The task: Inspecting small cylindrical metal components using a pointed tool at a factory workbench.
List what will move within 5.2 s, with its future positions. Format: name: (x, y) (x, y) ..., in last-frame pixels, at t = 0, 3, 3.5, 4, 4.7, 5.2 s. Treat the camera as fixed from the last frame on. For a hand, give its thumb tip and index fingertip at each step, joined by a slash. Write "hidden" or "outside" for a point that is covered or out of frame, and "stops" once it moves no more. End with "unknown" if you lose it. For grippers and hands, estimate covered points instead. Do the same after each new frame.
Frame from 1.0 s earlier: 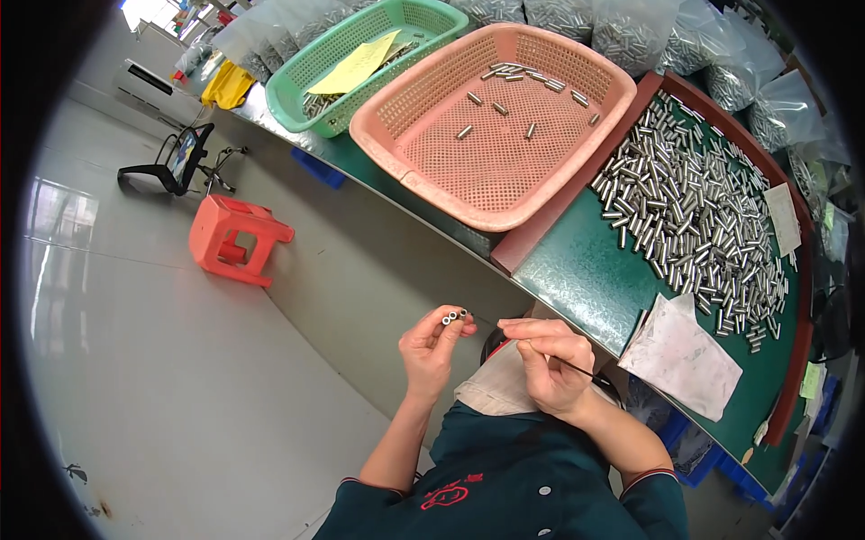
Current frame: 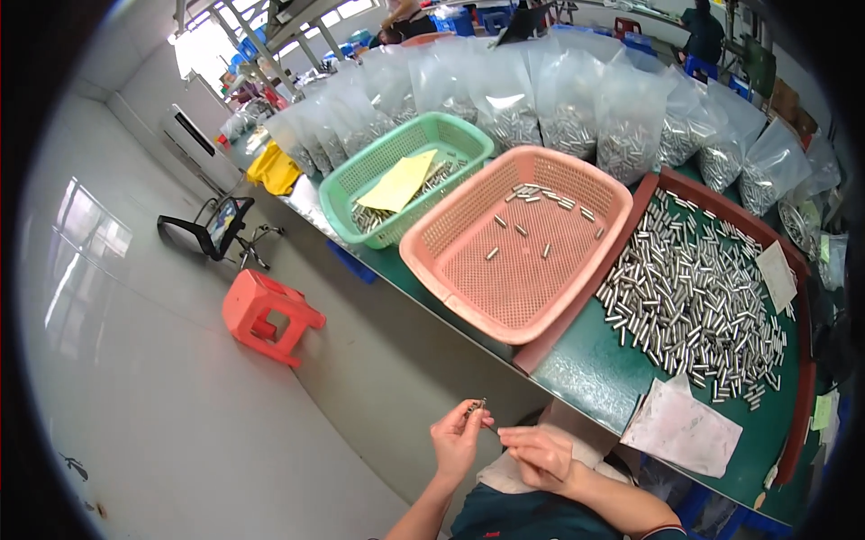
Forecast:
thin pointed metal tool: (522, 444) hidden hidden (574, 408) (593, 422) (594, 420)
small bunch of metal cylinders: (476, 406) hidden (459, 364) stops
right hand: (508, 446)/(516, 446) (580, 430)/(590, 414) stops

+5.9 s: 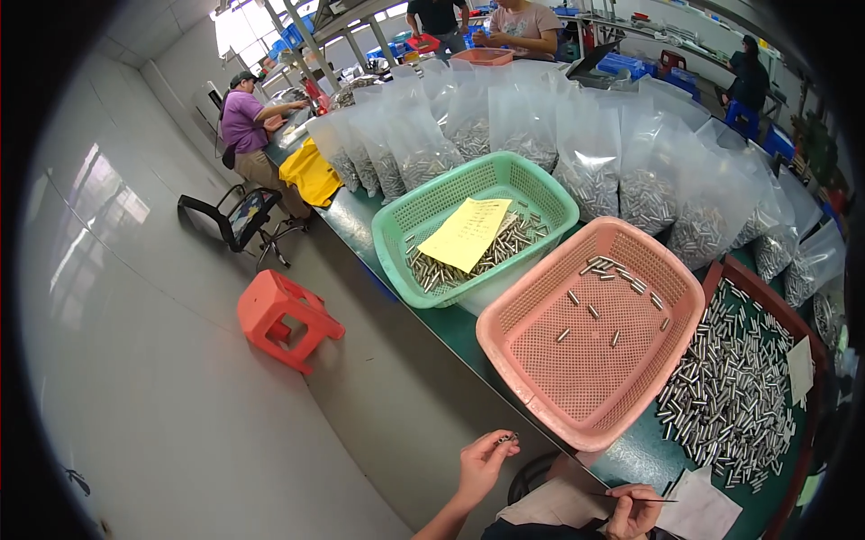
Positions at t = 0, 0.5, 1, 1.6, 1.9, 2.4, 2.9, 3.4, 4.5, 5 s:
thin pointed metal tool: (630, 497) (581, 505) (568, 514) (541, 507) (546, 519) (552, 512) (553, 515) (533, 523) (554, 518) (566, 515)
small bunch of metal cylinders: (508, 437) (498, 458) (507, 483) (516, 482) (507, 469) (515, 474) (515, 475) (512, 472) (514, 483) (504, 490)
left hand: (503, 443)/(508, 435) (497, 463)/(502, 453) (505, 488)/(509, 479) (515, 487)/(517, 476) (508, 473)/(510, 466) (514, 478)/(518, 471) (514, 480)/(516, 473) (511, 477)/(511, 470) (510, 488)/(514, 480) (498, 494)/(501, 488)
right hand: (617, 500)/(629, 492) (564, 507)/(583, 504) (540, 503)/(553, 506) (529, 505)/(534, 504) (532, 522)/(538, 522) (535, 512)/(539, 511) (535, 514)/(540, 513) (526, 521)/(529, 524) (537, 515)/(545, 515) (545, 511)/(556, 515)

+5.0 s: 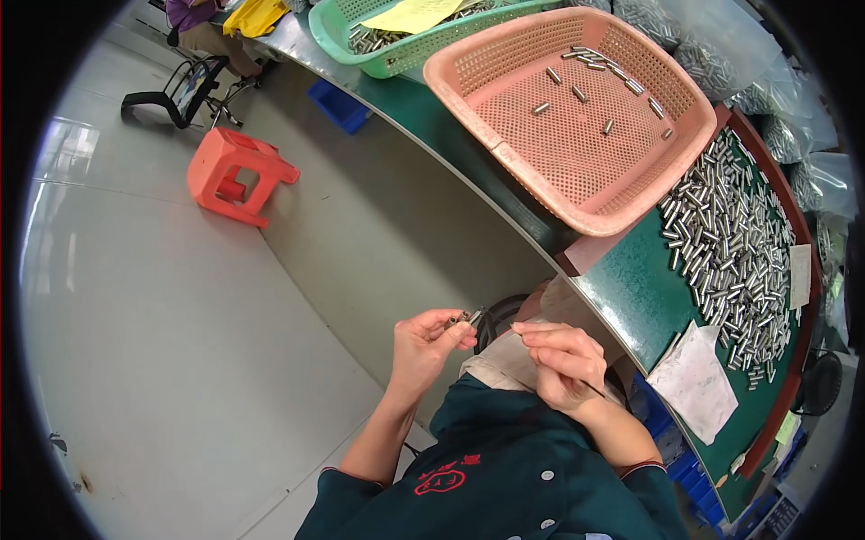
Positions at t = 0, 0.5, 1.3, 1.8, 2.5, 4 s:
small bunch of metal cylinders: (466, 319) (461, 314) (453, 307) (468, 313) (474, 315) (483, 323)
right hand: (522, 347)/(538, 353) (518, 331)/(530, 333) (506, 369)/(516, 371) (516, 336)/(527, 340) (519, 347)/(534, 350) (497, 326)/(494, 316)

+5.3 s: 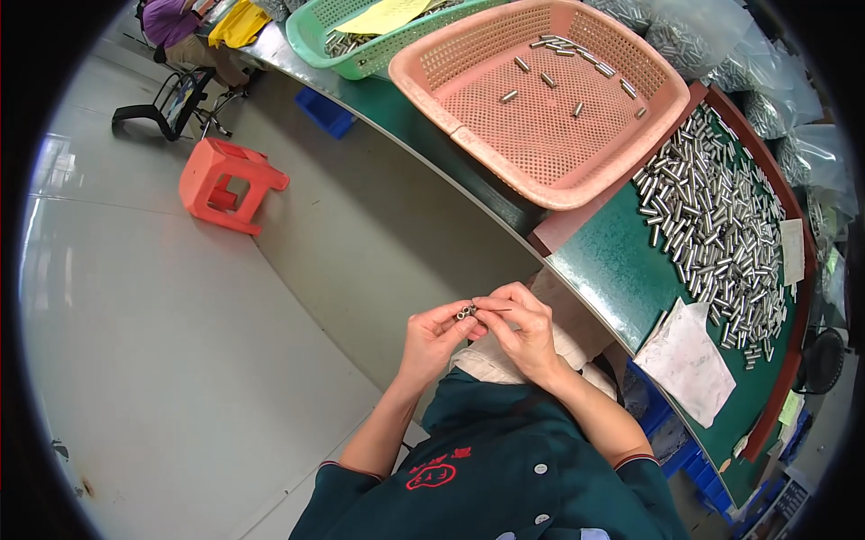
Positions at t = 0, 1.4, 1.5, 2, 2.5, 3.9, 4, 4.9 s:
thin pointed metal tool: (495, 310) (500, 322) (500, 323) (607, 377) (684, 378) (739, 357) (750, 373) (584, 350)
small bunch of metal cylinders: (466, 312) (480, 316) (481, 320) (601, 351) (645, 356) (518, 299) (522, 298) (497, 315)
single metal cylinder: hidden hidden hidden hidden (648, 360) (688, 343) stops
left hand: (468, 320)/(475, 304) (477, 323)/(486, 313) (481, 324)/(491, 313) (576, 356)/(594, 343) (643, 354)/(655, 344) (517, 306)/(520, 295) (518, 305)/(521, 294) (499, 324)/(511, 316)
right hand: (480, 313)/(477, 303) (501, 326)/(498, 316) (492, 329)/(490, 317) (596, 381)/(600, 368) (675, 381)/(688, 369) (731, 352)/(723, 348) (766, 376)/(735, 371) (557, 346)/(569, 340)

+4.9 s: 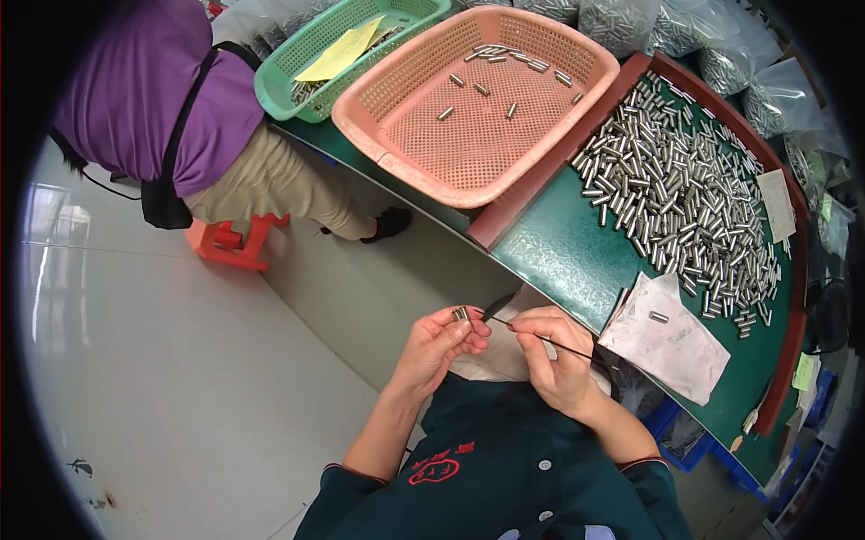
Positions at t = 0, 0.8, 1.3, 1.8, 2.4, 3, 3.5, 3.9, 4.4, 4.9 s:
thin pointed metal tool: (537, 336) (523, 346) (509, 356) (513, 359) (499, 351) (501, 368) (525, 356) (523, 351) (523, 342) (509, 348)
small bunch of metal cylinders: (461, 315) (461, 320) (453, 316) (442, 310) (451, 314) (440, 302) (443, 306) (444, 305) (451, 314) (451, 316)
left hand: (463, 322)/(477, 314) (463, 329)/(473, 317) (454, 324)/(443, 319) (443, 317)/(438, 313) (451, 322)/(441, 318) (444, 310)/(433, 301) (444, 310)/(449, 296) (446, 310)/(455, 298) (447, 314)/(465, 311) (448, 318)/(462, 316)
right hand: (511, 335)/(519, 328) (491, 343)/(497, 336) (482, 347)/(487, 338) (478, 355)/(486, 339) (471, 347)/(473, 337) (482, 362)/(478, 351) (496, 342)/(497, 332) (494, 340)/(495, 332) (498, 332)/(494, 328) (487, 340)/(485, 334)

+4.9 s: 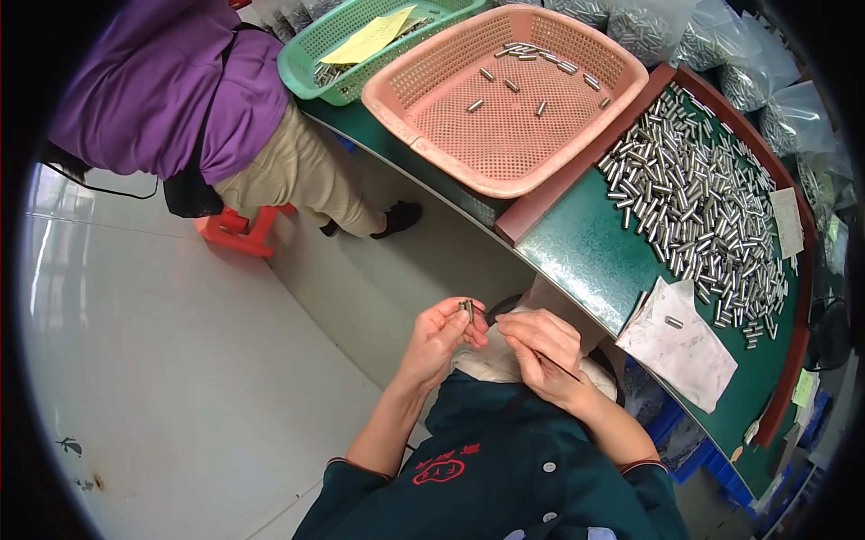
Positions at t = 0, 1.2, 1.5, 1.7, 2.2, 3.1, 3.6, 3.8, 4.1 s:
thin pointed metal tool: (527, 346) (640, 368) (666, 353) (683, 355) (727, 365) (739, 382) stops
small bunch of metal cylinders: (468, 310) (458, 297) (457, 297) (458, 297) (553, 300) (602, 237) (598, 249) (600, 255) (605, 257)
left hand: (465, 312)/(478, 311) (451, 299)/(465, 292) (448, 298)/(460, 291) (448, 300)/(460, 292) (549, 309)/(553, 294) (606, 246)/(604, 238) (601, 254)/(595, 238) (601, 260)/(598, 245) (602, 266)/(601, 250)
right hand: (506, 336)/(505, 329) (629, 360)/(624, 345) (668, 371)/(663, 345) (685, 368)/(680, 342) (724, 358)/(719, 341) (732, 357)/(732, 344) stops

